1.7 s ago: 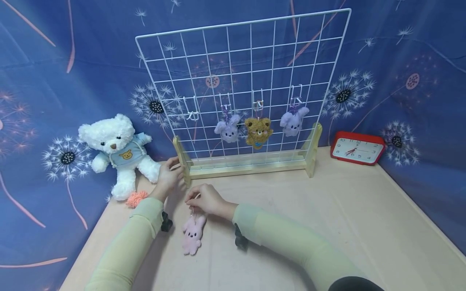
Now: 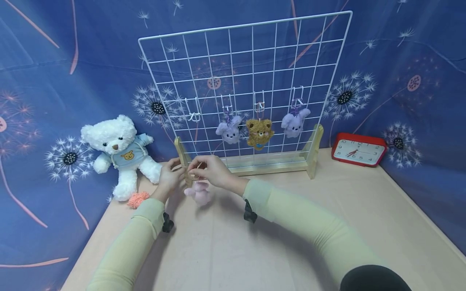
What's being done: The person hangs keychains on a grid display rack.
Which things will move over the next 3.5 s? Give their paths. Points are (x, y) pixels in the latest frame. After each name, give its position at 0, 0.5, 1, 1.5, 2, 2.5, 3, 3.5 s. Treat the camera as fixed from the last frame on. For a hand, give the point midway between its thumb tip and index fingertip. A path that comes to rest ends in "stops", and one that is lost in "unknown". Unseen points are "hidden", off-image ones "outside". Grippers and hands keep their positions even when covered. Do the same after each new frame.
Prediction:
pink plush bunny keychain: (199, 192) (197, 179) (198, 163) (194, 151) (195, 145) (196, 146) stops
right hand: (192, 172) (192, 154) (191, 137) (187, 124) (188, 116) (193, 117) (194, 116) (201, 122)

